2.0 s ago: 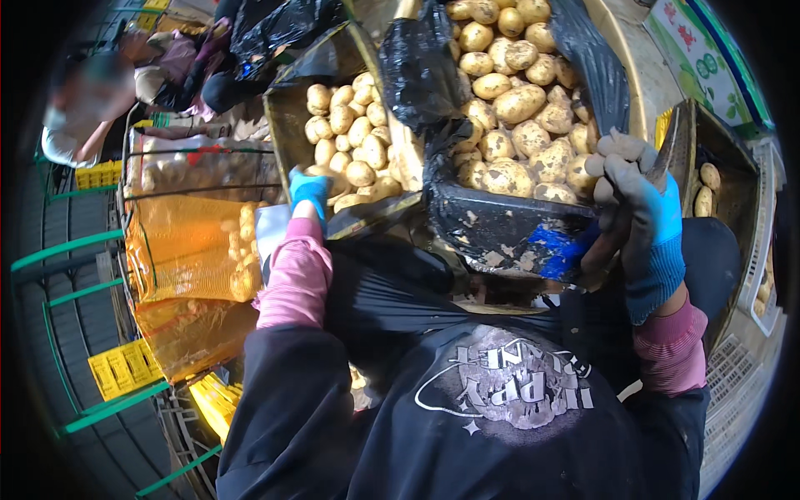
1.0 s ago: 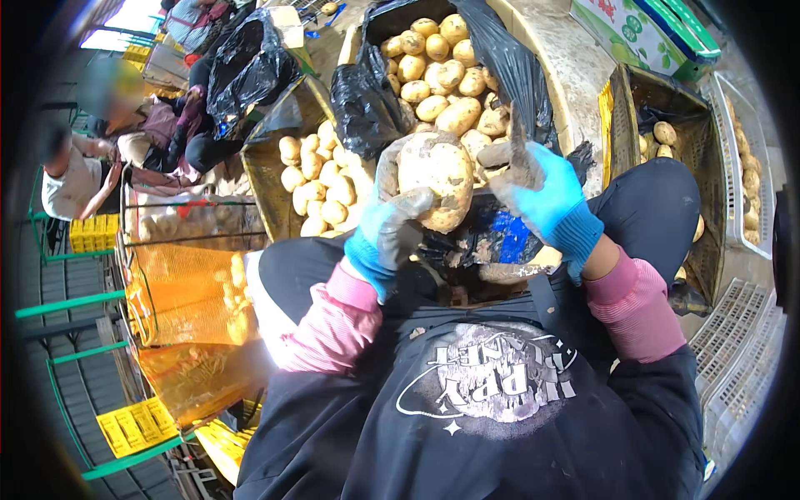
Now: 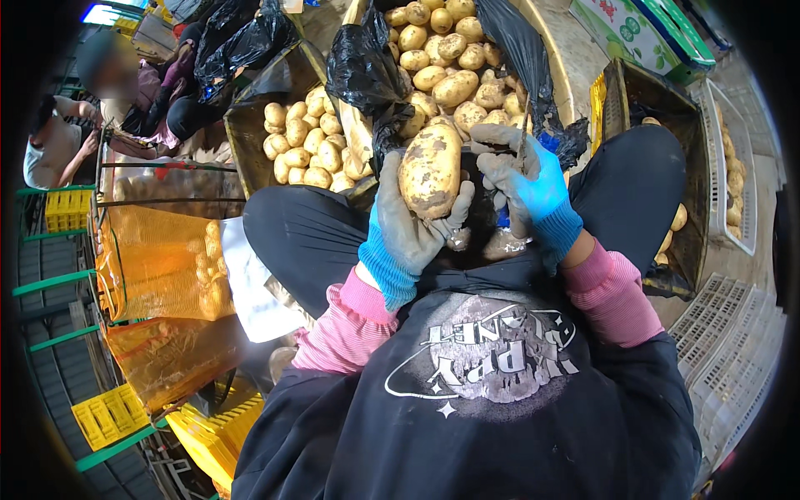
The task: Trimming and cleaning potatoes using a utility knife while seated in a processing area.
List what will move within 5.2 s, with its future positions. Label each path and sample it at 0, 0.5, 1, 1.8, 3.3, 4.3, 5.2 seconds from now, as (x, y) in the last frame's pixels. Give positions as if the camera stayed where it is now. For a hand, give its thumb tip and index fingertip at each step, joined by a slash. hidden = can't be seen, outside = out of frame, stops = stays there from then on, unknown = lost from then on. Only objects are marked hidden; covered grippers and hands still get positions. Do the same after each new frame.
wooden-handled knife: (520, 169) (517, 187) (521, 183) (519, 157) hidden hidden (589, 71)
large mud-speckled potato: (431, 170) (464, 174) (470, 176) (447, 166) outside hidden hidden
large oblong yellow potato: (455, 87) (455, 87) (455, 87) (455, 87) hidden hidden (431, 77)
left hand: (389, 154)/(440, 148) (396, 134)/(444, 139) (404, 149)/(427, 139) (471, 221)/(409, 141) outside outside (458, 102)/(452, 80)
right hand: (487, 163)/(477, 135) (498, 145)/(471, 153) (510, 151)/(478, 132) (483, 195)/(472, 98) (389, 140)/(390, 136) (443, 123)/(433, 119) (578, 38)/(552, 49)

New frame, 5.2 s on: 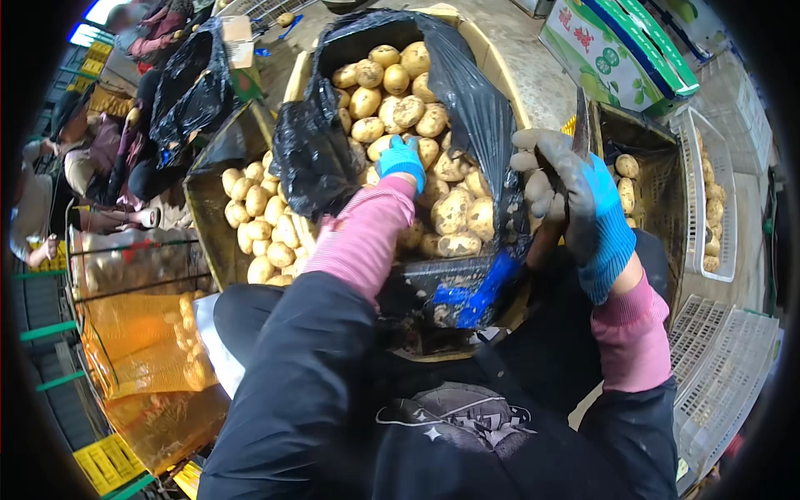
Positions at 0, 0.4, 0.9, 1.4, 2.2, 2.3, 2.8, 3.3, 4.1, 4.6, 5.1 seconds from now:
wooden-handled knife: (565, 181) (552, 185) (478, 290) (463, 305) (471, 300) (467, 296) (466, 308) (476, 302) (464, 297) (426, 303) (562, 193)
large oblong yellow potato: (385, 149) (421, 153) (396, 248) (417, 274) (430, 273) (430, 277) (419, 264) (412, 246) (429, 247) (404, 254) hidden
left hand: (416, 171)/(410, 143) (421, 167)/(443, 152) (368, 324)/(396, 257) (433, 339)/(379, 251) (426, 343)/(384, 305) (405, 343)/(375, 305) (415, 353)/(381, 278) (423, 347)/(344, 262) (421, 340)/(376, 271) (351, 318)/(333, 276) (249, 187)/(247, 171)
right hand: (556, 142)/(522, 145) (518, 170)/(500, 165) (423, 315)/(423, 251) (431, 346)/(424, 244) (434, 314)/(427, 244) (426, 321)/(425, 247) (435, 310)/(417, 274) (437, 309)/(435, 245) (451, 262)/(429, 233) (394, 300)/(390, 249) (544, 137)/(512, 128)

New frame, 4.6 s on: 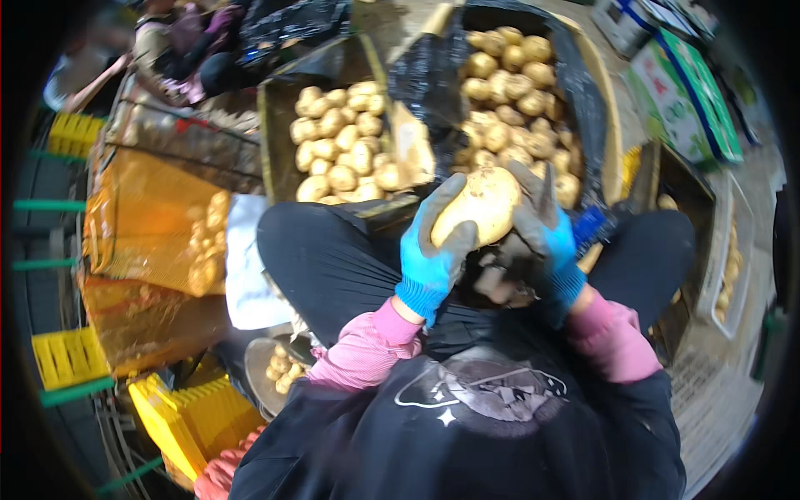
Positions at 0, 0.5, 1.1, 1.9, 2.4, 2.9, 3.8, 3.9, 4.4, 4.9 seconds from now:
wooden-handled knife: (540, 222) (650, 170) (626, 180) (575, 217) (620, 145) (655, 154) (590, 163) (586, 160) (542, 172) (594, 188)
large oblong yellow potato: (478, 207) hidden hidden hidden hidden (314, 159) (314, 159) (314, 159) (314, 159) hidden
smooth oval pale potato: hidden hidden (537, 124) (135, 98) hidden hidden hidden hidden hidden hidden
round speckled potato: hidden hidden hidden hidden hidden (474, 43) (550, 120) (550, 129) (494, 138) (263, 338)
left hand: (466, 219)/(450, 180) (370, 87)/(371, 74) (539, 149)/(540, 98) (109, 116)/(129, 84) outside/(378, 4) (501, 59)/(498, 37) (567, 136)/(544, 95) (566, 160)/(538, 94) (514, 182)/(478, 100) (276, 315)/(264, 312)
right hand: (520, 207)/(514, 171) (648, 126)/(621, 117) (614, 153)/(599, 134) (565, 172)/(559, 158) (638, 110)/(621, 97) (637, 134)/(625, 131) (584, 117)/(560, 108) (585, 116)/(556, 110) (535, 133)/(515, 131) (596, 145)/(576, 133)

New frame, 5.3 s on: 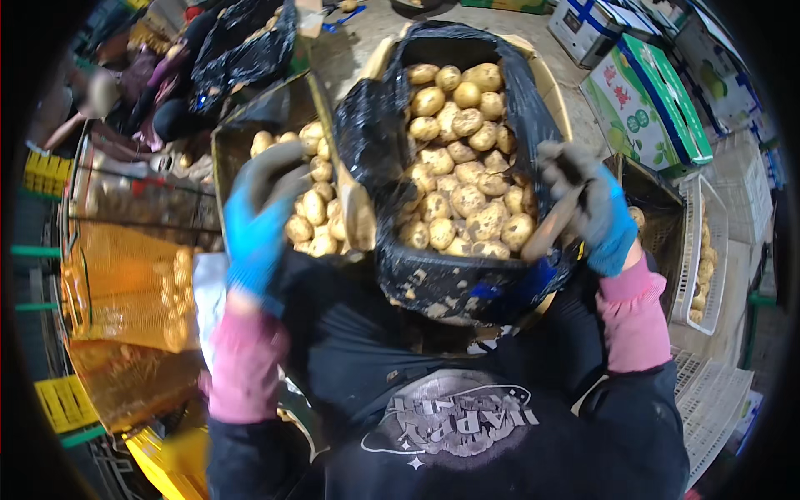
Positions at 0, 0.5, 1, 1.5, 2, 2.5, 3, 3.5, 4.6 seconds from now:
wooden-handled knife: (565, 206) (586, 179) (499, 267) (479, 301) (444, 305) (370, 334) hidden hidden (628, 155)
round potato with dark spots: hidden (424, 74) (418, 171) (214, 289) (242, 427) hidden hidden hidden hidden
round smooth yellow potato: hidden (439, 90) (463, 220) (461, 245) (402, 251) (196, 326) hidden hidden hidden
left hand: (304, 183)/(306, 155) (451, 105)/(439, 77) (438, 215)/(394, 134) (189, 307)/(210, 263) (237, 413)/(234, 412) (184, 338)/(187, 293) (78, 248)/(87, 240) (427, 138)/(435, 105) (405, 215)/(415, 203)
right hand: (571, 148)/(547, 146) (571, 142)/(544, 147) (494, 207)/(457, 199) (490, 230)/(460, 216) (436, 224)/(395, 229) (313, 292)/(312, 261) (602, 214)/(596, 198) (558, 151)/(547, 135) (645, 134)/(632, 127)

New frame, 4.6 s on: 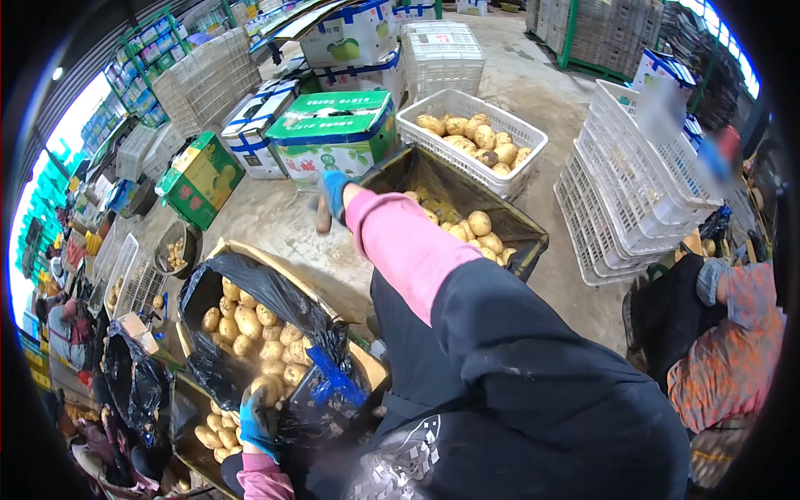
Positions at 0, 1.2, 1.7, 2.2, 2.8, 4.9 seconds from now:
wooden-handled knife: (325, 206) (390, 168) (298, 329) (301, 288) (300, 272) (299, 261)
medium oval yellow potato: (266, 390) (260, 369) (202, 426) hidden hidden hidden
left hand: (265, 389)/(266, 378) (237, 383)/(248, 365) (194, 445)/(190, 421) unknown
right hand: (314, 184)/(309, 191) (364, 171)/(364, 168) (260, 324)/(255, 319) (265, 281)/(262, 282) (276, 254)/(271, 270) (277, 242)/(272, 260)

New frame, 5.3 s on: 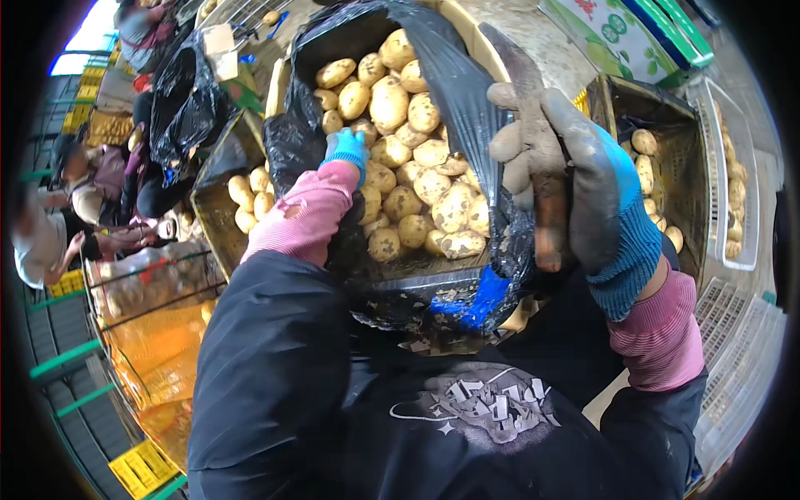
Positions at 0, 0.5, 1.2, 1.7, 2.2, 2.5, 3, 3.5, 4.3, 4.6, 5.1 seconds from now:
wooden-handled knife: (538, 144) (495, 193) (384, 278) (381, 277) (395, 273) (398, 270) (398, 287) (409, 316) (399, 334) (389, 305) (376, 293)
mud-caked potato: (360, 131) (354, 209) (361, 298) (364, 291) (367, 296) (369, 302) (360, 309) (377, 329) (372, 327) (359, 324) (365, 315)
left hand: (360, 160)/(363, 150) (341, 216)/(368, 183) (392, 316)/(343, 263) (391, 304)/(350, 264) (394, 312)/(357, 268) (395, 319)/(359, 272) (389, 313)/(340, 283) (406, 332)/(346, 298) (405, 357)/(367, 290) (363, 352)/(359, 278) (308, 318)/(354, 273)
right hand: (572, 95)/(506, 105) (489, 208)/(474, 145) (408, 311)/(401, 278) (415, 304)/(387, 265) (428, 298)/(400, 265) (420, 303)/(401, 269) (414, 323)/(388, 274) (392, 358)/(377, 299) (428, 341)/(406, 314) (415, 320)/(400, 296) (407, 310)/(401, 293)

